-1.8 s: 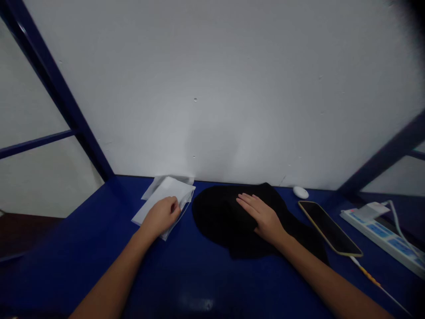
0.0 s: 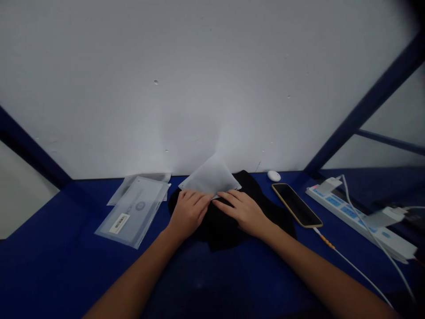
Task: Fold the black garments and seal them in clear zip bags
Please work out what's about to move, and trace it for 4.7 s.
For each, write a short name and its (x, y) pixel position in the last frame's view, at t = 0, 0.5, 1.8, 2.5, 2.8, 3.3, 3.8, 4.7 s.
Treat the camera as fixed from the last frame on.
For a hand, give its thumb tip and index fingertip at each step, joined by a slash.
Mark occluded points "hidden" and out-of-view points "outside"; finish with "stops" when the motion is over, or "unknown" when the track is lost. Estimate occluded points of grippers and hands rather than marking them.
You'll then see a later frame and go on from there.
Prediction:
plain frosted zip bag: (211, 177) (217, 178) (213, 185) (210, 190) (211, 193) (210, 188) (209, 188) (219, 197)
small folded black garment: (218, 220) (219, 214) (222, 212) (220, 207) (214, 201) (214, 199) (212, 198) (219, 203)
left hand: (206, 203)/(213, 197) (203, 202)/(202, 204) (213, 210)/(211, 203) (211, 207)/(215, 208) (216, 213)/(222, 215) (199, 208)/(211, 197) (209, 205)/(214, 199) (215, 207)/(218, 198)
right hand: (229, 210)/(214, 201) (230, 207)/(217, 196) (234, 209)/(225, 200) (225, 211)/(224, 199) (223, 207)/(225, 202) (228, 205)/(227, 201) (229, 204)/(229, 207) (231, 216)/(232, 214)

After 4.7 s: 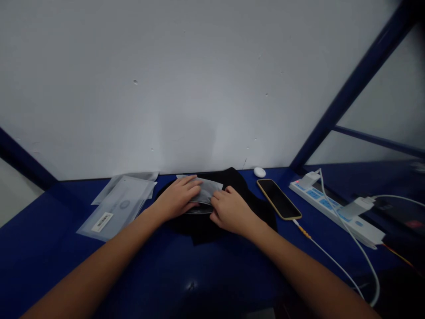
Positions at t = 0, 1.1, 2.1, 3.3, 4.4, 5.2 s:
plain frosted zip bag: (201, 192) (192, 186) (208, 193) (202, 196) (205, 191) (204, 192)
frosted zip bag with barcode label: (118, 210) (118, 210) (118, 210) (115, 207) (190, 199) (190, 198)
small folded black garment: (201, 198) (195, 192) (208, 196) (202, 198) (204, 192) (202, 194)
left hand: (198, 203)/(200, 194) (205, 208)/(210, 202) (206, 213)/(205, 213) (161, 201)/(158, 188) (184, 198)/(184, 192) (187, 206)/(187, 182)
right hand: (212, 210)/(214, 209) (211, 205)/(212, 209) (212, 198)/(212, 179) (210, 209)/(201, 182) (215, 202)/(203, 181) (201, 213)/(199, 186)

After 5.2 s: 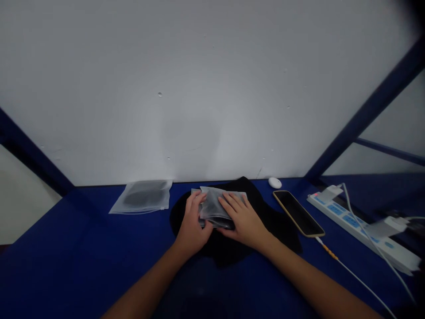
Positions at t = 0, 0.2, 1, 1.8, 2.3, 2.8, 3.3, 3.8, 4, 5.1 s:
plain frosted zip bag: (220, 204) (221, 204) (192, 185) (147, 191) (144, 188) stops
frosted zip bag with barcode label: (211, 213) (216, 211) (206, 211) (206, 211) (209, 205) (219, 205) (207, 206) (138, 248) (140, 258) (118, 243)
small folded black garment: (219, 206) (220, 206) (192, 185) (145, 190) (144, 187) (142, 190) stops
left hand: (207, 220)/(207, 195) (211, 220)/(217, 200) (173, 193)/(180, 194) (111, 205)/(116, 206) (134, 210)/(143, 202) (208, 222)/(210, 207) (185, 217)/(194, 212) (92, 270)/(104, 259) (123, 256)/(132, 242) (201, 199)/(205, 194)
right hand: (220, 228)/(218, 198) (218, 223)/(218, 198) (199, 192)/(180, 180) (151, 207)/(146, 187) (193, 208)/(190, 192) (219, 227)/(215, 204) (217, 217)/(209, 211) (203, 238)/(200, 216) (204, 227)/(199, 217) (228, 211)/(229, 196)

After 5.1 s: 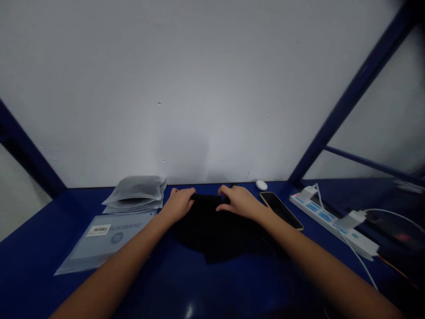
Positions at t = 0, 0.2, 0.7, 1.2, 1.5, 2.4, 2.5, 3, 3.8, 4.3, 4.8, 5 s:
black balaclava-shaped garment: (218, 226) (224, 227) (223, 220) (215, 220) (206, 227) (208, 223) (206, 221) (203, 219) (199, 219) (200, 217) (198, 217) (197, 221)
left hand: (193, 198)/(197, 193) (191, 194)/(193, 193) (195, 237)/(191, 230) (198, 219)/(198, 211) (192, 223)/(187, 230) (190, 235)/(193, 241) (190, 225)/(187, 235) (196, 229)/(193, 214) (191, 223)/(184, 204) (199, 248)/(198, 219) (192, 227)/(191, 224) (186, 214)/(182, 205)
right hand: (218, 208)/(220, 194) (242, 205)/(241, 203) (270, 225)/(261, 222) (228, 207)/(229, 195) (207, 209)/(202, 202) (209, 234)/(197, 226) (213, 257)/(198, 232) (208, 215)/(206, 212) (209, 217)/(208, 212) (204, 205)/(203, 201) (212, 240)/(203, 219) (205, 216)/(203, 209)

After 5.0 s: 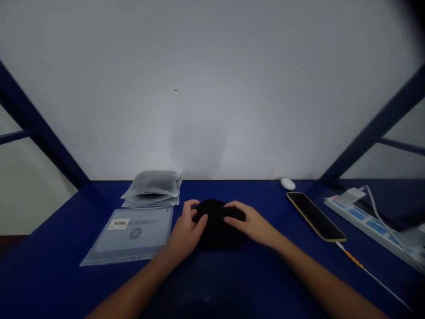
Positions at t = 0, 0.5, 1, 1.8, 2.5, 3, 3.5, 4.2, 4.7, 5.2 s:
frosted zip bag with barcode label: (131, 235) (131, 235) (131, 235) (131, 235) (204, 229) (207, 210) (216, 197) (220, 191) (218, 196) (215, 194)
black balaclava-shaped garment: (217, 222) (212, 222) (224, 224) (217, 217) (240, 203) (235, 212) (217, 236) (224, 226) (224, 224) (219, 222)
left hand: (206, 215)/(200, 204) (197, 210)/(199, 209) (219, 234)/(222, 223) (211, 219)/(211, 210) (225, 245)/(231, 233) (212, 229)/(218, 218) (206, 212)/(213, 207) (200, 214)/(203, 213) (206, 212)/(202, 212) (207, 207)/(212, 216)
right hand: (226, 218)/(223, 209) (216, 244)/(208, 212) (235, 231)/(223, 213) (228, 220)/(207, 203) (253, 209)/(236, 187) (243, 216)/(230, 201) (215, 243)/(201, 239) (229, 220)/(218, 212) (236, 222)/(221, 206) (227, 227)/(218, 209)

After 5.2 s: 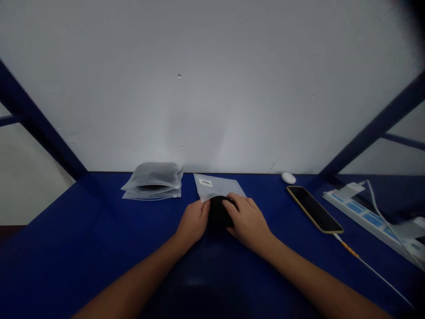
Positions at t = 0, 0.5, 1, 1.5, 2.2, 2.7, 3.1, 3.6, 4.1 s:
frosted zip bag with barcode label: (218, 187) (215, 188) (210, 182) (209, 186) (204, 186) (206, 188) (211, 191) (223, 189) (230, 193)
black balaclava-shaped garment: (221, 214) (225, 207) (227, 199) (236, 201) (223, 208) (221, 209) (217, 201) (226, 197) (232, 201)
left hand: (210, 199)/(214, 208) (213, 210)/(213, 219) (211, 203)/(209, 208) (213, 207)/(211, 216) (209, 212)/(220, 199) (218, 219)/(228, 205) (214, 208)/(220, 202) (226, 204)/(230, 200) (228, 203)/(236, 194)
right hand: (229, 219)/(221, 201) (227, 206)/(220, 196) (225, 202)/(219, 190) (224, 196)/(221, 188) (240, 196)/(236, 193) (234, 200)/(228, 200) (237, 205)/(237, 207) (240, 211)/(242, 214) (244, 213)/(246, 215)

